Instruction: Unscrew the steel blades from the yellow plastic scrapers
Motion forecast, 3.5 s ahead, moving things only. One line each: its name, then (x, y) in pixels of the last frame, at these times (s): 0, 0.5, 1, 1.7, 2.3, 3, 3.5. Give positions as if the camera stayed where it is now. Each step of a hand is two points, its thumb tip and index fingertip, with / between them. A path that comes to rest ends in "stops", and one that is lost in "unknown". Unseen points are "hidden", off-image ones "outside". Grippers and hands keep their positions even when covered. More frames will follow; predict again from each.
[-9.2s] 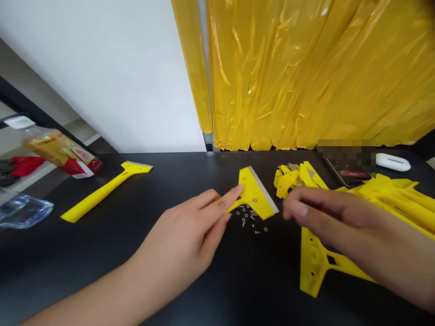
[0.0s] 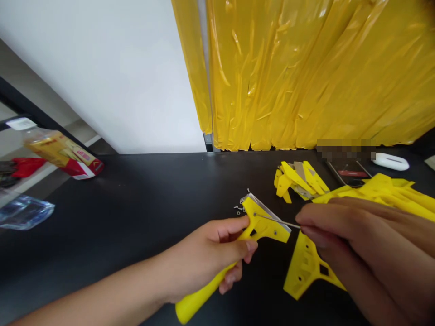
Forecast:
yellow scraper with steel blade: (229, 261) (227, 258) (225, 256) (224, 255) (223, 256) (223, 258) (233, 210)
small red-handled screwdriver: (298, 226) hidden hidden (264, 193) (263, 195) (265, 198) hidden
left hand: (264, 244)/(251, 250) (258, 238)/(252, 241) (255, 233)/(249, 237) (255, 231)/(251, 233) (254, 230)/(249, 233) (256, 232)/(249, 236) (239, 218)/(249, 197)

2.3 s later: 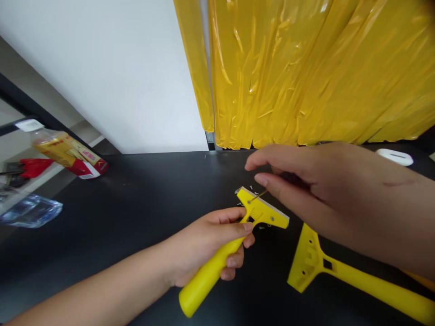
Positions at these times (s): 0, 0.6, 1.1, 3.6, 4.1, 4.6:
yellow scraper with steel blade: (228, 250) (228, 252) (236, 206) hidden hidden hidden
left hand: (258, 225)/(253, 228) (260, 226)/(253, 231) (243, 213)/(252, 193) (212, 172)/(205, 163) (210, 168)/(204, 157) (216, 177)/(219, 173)
right hand: (261, 183)/(254, 172) (269, 189)/(271, 192) (279, 198)/(287, 217) unknown

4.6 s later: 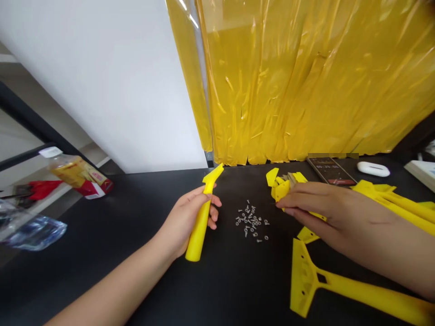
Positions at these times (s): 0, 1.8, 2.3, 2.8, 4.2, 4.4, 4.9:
short yellow scraper handle: (202, 217) (209, 222) (211, 219) (210, 220) (213, 223) (215, 221) (218, 217)
left hand: (216, 193)/(218, 189) (225, 203)/(225, 211) (227, 201)/(225, 207) (224, 197)/(223, 205) (226, 198)/(225, 204) (229, 195)/(227, 202) (230, 191)/(232, 197)

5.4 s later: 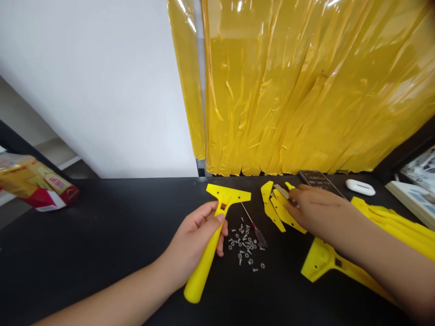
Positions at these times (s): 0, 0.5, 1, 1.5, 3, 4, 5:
short yellow scraper handle: (211, 244) (214, 243) (210, 245) (209, 240) (205, 264) (203, 270) (203, 272)
steel blade: (283, 192) (285, 193) (283, 196) (283, 199) (238, 216) (238, 217) (250, 209)
left hand: (228, 212)/(228, 220) (228, 212)/(229, 222) (225, 208)/(224, 215) (219, 200)/(227, 205) (234, 219)/(231, 235) (236, 224)/(235, 235) (236, 223)/(235, 234)
right hand: (289, 200)/(295, 206) (300, 204)/(291, 203) (286, 197)/(291, 197) (280, 207)/(274, 220) (244, 223)/(249, 229) (246, 223)/(252, 234) (253, 218)/(244, 215)

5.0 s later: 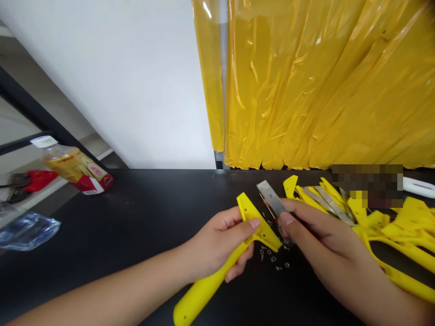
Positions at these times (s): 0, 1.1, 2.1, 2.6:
short yellow scraper handle: (226, 264) (229, 276) (221, 260) (223, 261)
steel blade: (275, 205) (270, 233) (255, 214) (257, 216)
yellow plastic clamp plate: (290, 187) (290, 187) (286, 195) (286, 192)
left hand: (259, 219)/(258, 230) (274, 233)/(270, 246) (253, 208)/(249, 223) (258, 210)/(255, 226)
right hand: (279, 215)/(268, 211) (268, 227)/(265, 237) (288, 206)/(288, 204) (287, 196)/(282, 185)

